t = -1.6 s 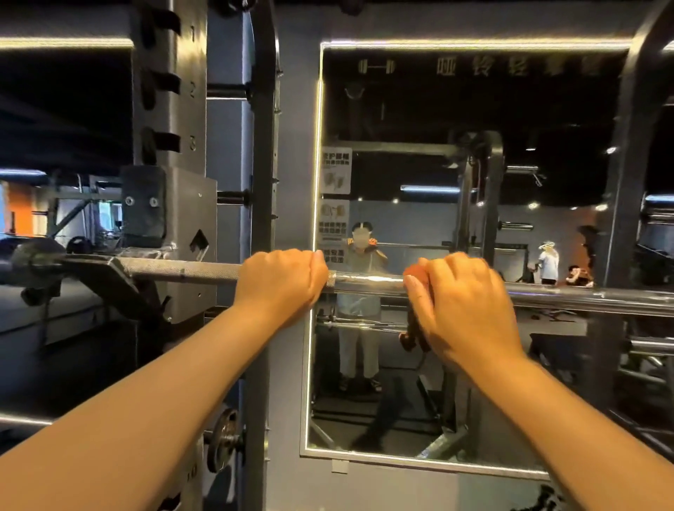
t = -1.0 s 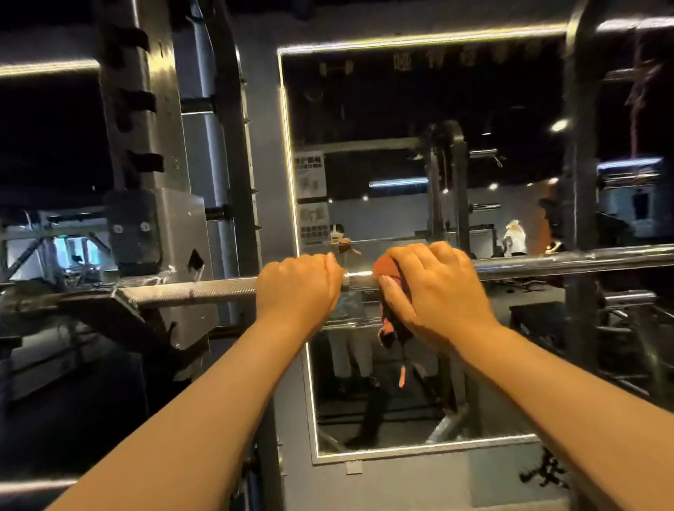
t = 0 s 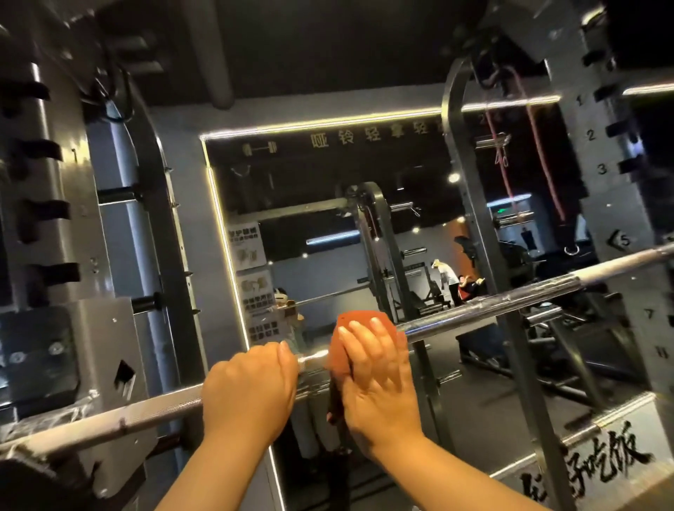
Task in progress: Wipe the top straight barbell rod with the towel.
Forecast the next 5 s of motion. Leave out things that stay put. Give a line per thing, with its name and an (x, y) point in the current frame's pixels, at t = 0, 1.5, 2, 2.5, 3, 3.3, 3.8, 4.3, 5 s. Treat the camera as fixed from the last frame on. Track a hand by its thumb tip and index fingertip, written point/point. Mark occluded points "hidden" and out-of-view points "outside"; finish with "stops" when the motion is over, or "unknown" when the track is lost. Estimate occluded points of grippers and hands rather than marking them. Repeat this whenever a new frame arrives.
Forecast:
orange-red towel: (360, 335) (377, 331) (354, 337) (366, 334) (367, 333) (374, 347) (395, 329) (415, 319) (447, 304)
left hand: (280, 387)/(272, 382) (275, 365)/(267, 380) (286, 356)/(273, 373) (285, 352)/(272, 372) (287, 358)/(272, 374) (294, 356)/(275, 367) (292, 358)/(284, 363) (334, 335)/(321, 354) (364, 320)/(351, 341)
right hand: (340, 370)/(346, 327) (352, 340)/(393, 310) (331, 354)/(365, 317) (350, 348)/(366, 312) (333, 343)/(374, 318) (344, 334)/(398, 339) (355, 336)/(411, 323) (378, 322)/(424, 307) (427, 313)/(418, 304)

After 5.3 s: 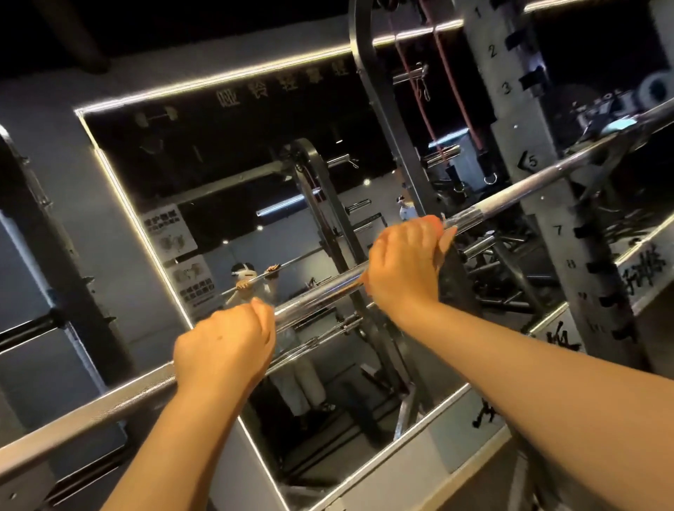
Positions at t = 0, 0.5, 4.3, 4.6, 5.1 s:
orange-red towel: (413, 232) (438, 238) hidden (322, 303) (442, 241)
left hand: (256, 295)/(251, 336) (300, 271)/(294, 308) unknown
right hand: (383, 239)/(380, 255) (440, 213)/(440, 236) unknown

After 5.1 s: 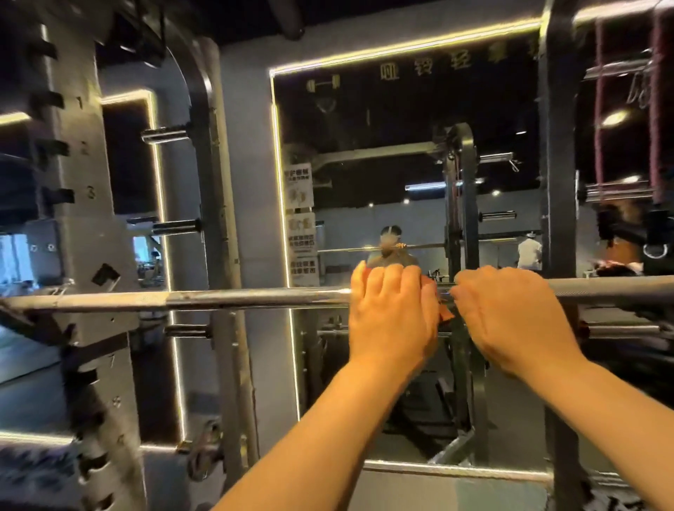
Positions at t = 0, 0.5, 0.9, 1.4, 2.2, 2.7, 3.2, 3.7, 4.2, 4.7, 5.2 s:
orange-red towel: (438, 303) (333, 298) (416, 303) (351, 299) (364, 284) (482, 301) (534, 301) (443, 278) (544, 293) (507, 295) (626, 288)
left hand: (425, 284)/(414, 283) (303, 269)/(312, 290) (404, 286)/(401, 281) (321, 276)/(326, 287) (349, 276)/(354, 288) (469, 291)/(455, 277) (513, 274)/(507, 291) (464, 273)/(465, 283) (536, 271)/(530, 276) (507, 276)/(486, 282) (634, 265)/(596, 280)
right hand: (458, 279)/(471, 305) (456, 276)/(467, 302) (453, 280)/(462, 302) (523, 273)/(524, 302) (606, 272)/(602, 298) (606, 271)/(603, 296) (600, 275)/(601, 295) (602, 275)/(608, 297) (640, 281)/(618, 297) (640, 280)/(627, 299) (645, 282)/(623, 294)

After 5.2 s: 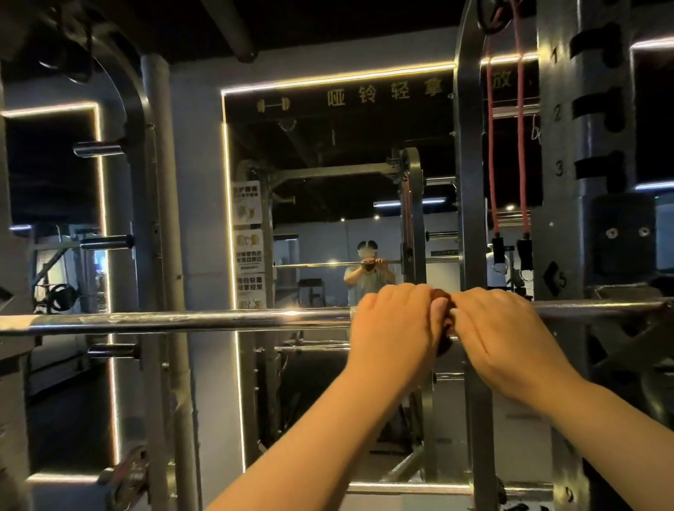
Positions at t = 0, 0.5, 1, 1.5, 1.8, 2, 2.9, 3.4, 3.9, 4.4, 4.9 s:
orange-red towel: (443, 314) (452, 351) (429, 346) (429, 350) (432, 331) (442, 332) (462, 330) (497, 322) (531, 309) (571, 295) (557, 294)
left hand: (442, 294)/(429, 306) (460, 301)/(463, 291) (412, 277)/(404, 269) (411, 310)/(404, 304) (411, 307)/(408, 316) (426, 299)/(418, 308) (422, 302)/(408, 312) (466, 293)/(453, 308) (479, 298)/(459, 309) (484, 291)/(461, 315) (484, 298)/(462, 306)
right hand: (457, 309)/(449, 319) (450, 288)/(433, 277) (421, 281)/(429, 311) (428, 282)/(428, 293) (439, 317)/(439, 299) (460, 298)/(458, 300) (464, 315)/(469, 302) (515, 304)/(515, 307) (525, 303)/(534, 297) (530, 312)/(539, 296) (512, 309)/(512, 291)

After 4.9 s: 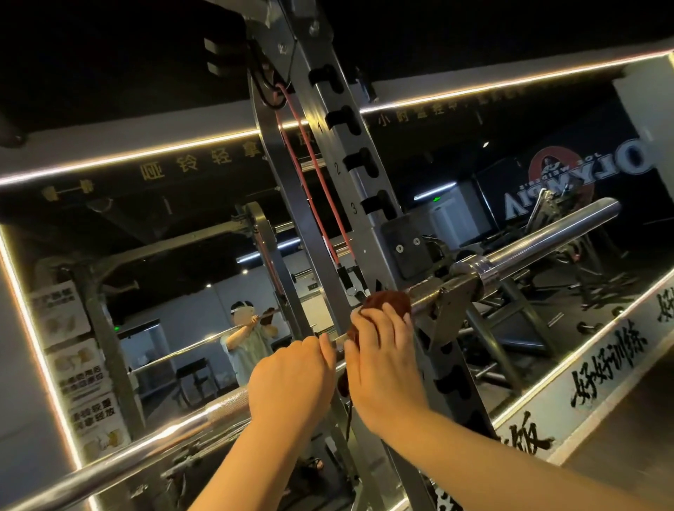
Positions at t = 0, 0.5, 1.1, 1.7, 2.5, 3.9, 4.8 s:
orange-red towel: (379, 312) (384, 316) (369, 320) (362, 329) (391, 311) (363, 327) (374, 316)
left hand: (330, 338)/(318, 351) (336, 339)/(333, 352) (338, 337)/(351, 324) (334, 331)/(350, 331) (338, 336)/(345, 333) stops
right hand: (352, 340)/(351, 320) (352, 344)/(363, 320) (340, 334)/(347, 305) (336, 340)/(345, 313) (370, 321)/(384, 296) (341, 351)/(347, 318) (369, 332)/(370, 303)

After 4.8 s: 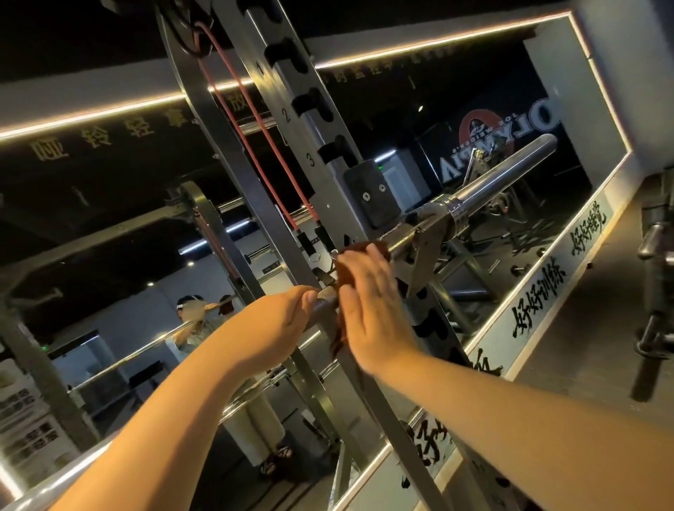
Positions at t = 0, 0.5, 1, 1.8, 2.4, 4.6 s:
orange-red towel: (353, 266) (339, 277) (346, 268) (346, 273) (362, 259) (356, 295)
left hand: (319, 290)/(322, 292) (317, 290)/(319, 302) (320, 294)/(320, 302) (324, 298)/(325, 307) (338, 286)/(338, 301) (294, 314)/(292, 325)
right hand: (351, 281)/(345, 254) (328, 305)/(325, 274) (329, 293)/(326, 272) (342, 286)/(336, 261) (367, 275)/(360, 249) (345, 285)/(338, 272)

